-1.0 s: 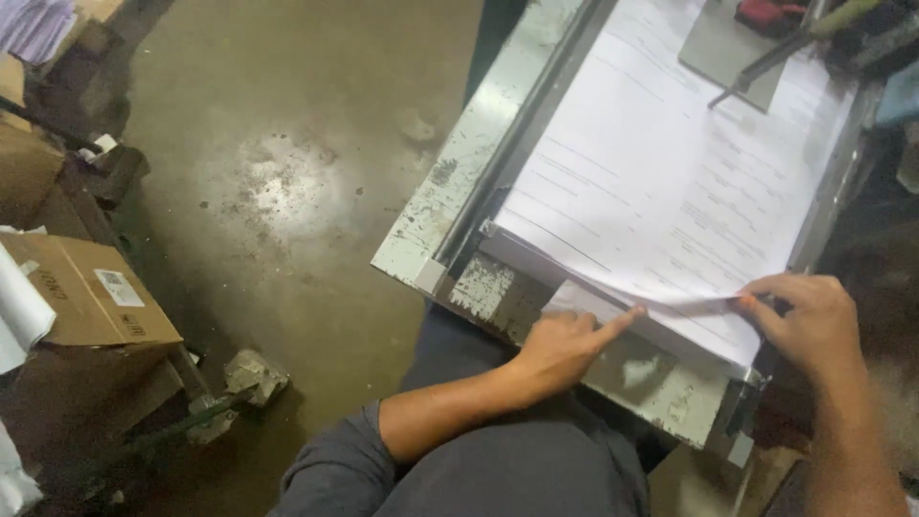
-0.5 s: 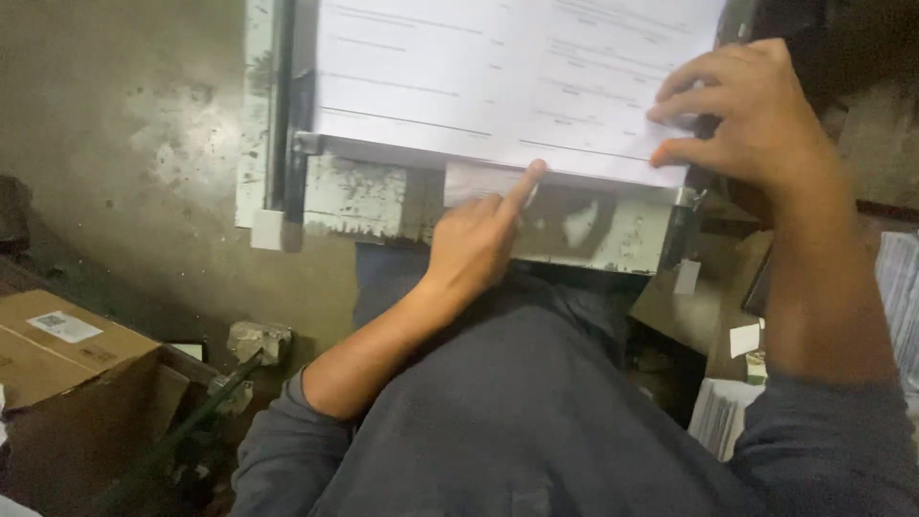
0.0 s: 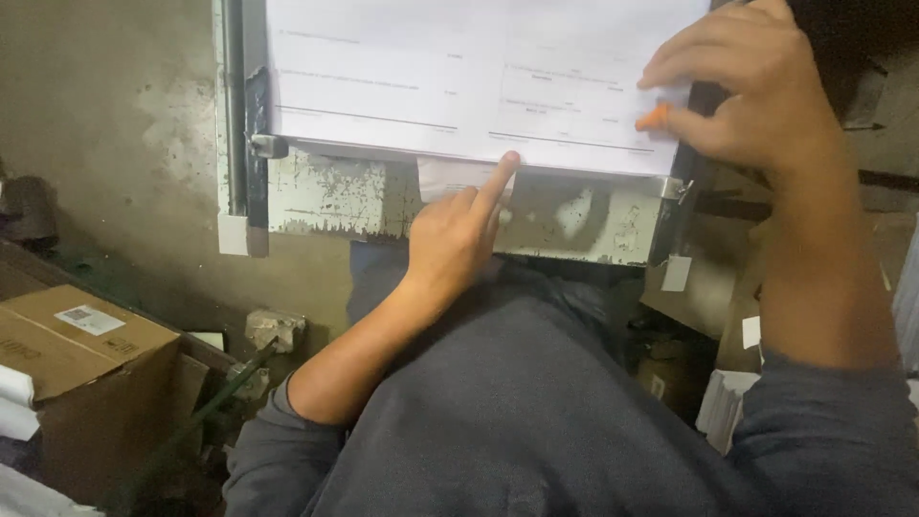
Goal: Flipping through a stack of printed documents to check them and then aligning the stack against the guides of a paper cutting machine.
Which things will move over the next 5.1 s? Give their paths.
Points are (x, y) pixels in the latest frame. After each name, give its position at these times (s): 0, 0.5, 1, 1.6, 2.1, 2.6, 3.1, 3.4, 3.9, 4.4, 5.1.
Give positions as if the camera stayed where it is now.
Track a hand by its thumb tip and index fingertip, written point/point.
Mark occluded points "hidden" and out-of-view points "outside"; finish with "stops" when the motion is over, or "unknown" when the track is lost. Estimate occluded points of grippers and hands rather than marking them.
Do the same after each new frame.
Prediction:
left hand: (486, 198)/(508, 163) (495, 197)/(511, 167) (484, 201)/(504, 159) (480, 200)/(495, 160) (468, 202)/(497, 161) stops
right hand: (632, 127)/(647, 96) (626, 95)/(647, 96) (628, 141)/(636, 103) (631, 158)/(633, 102) (625, 124)/(643, 85) (635, 85)/(646, 91) (625, 126)/(634, 98) (627, 101)/(641, 84) (624, 112)/(643, 105) (629, 103)/(640, 90) (629, 102)/(641, 86)

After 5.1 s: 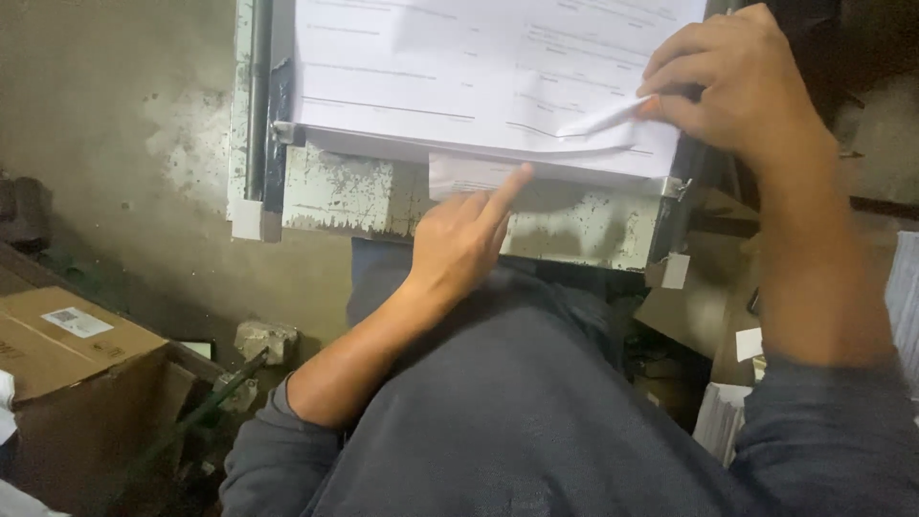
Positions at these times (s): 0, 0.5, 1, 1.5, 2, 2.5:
right hand: (635, 113)/(646, 99) (638, 157)/(642, 103) (636, 101)/(650, 95) (631, 114)/(642, 101) (637, 160)/(637, 113) (629, 143)/(640, 110)

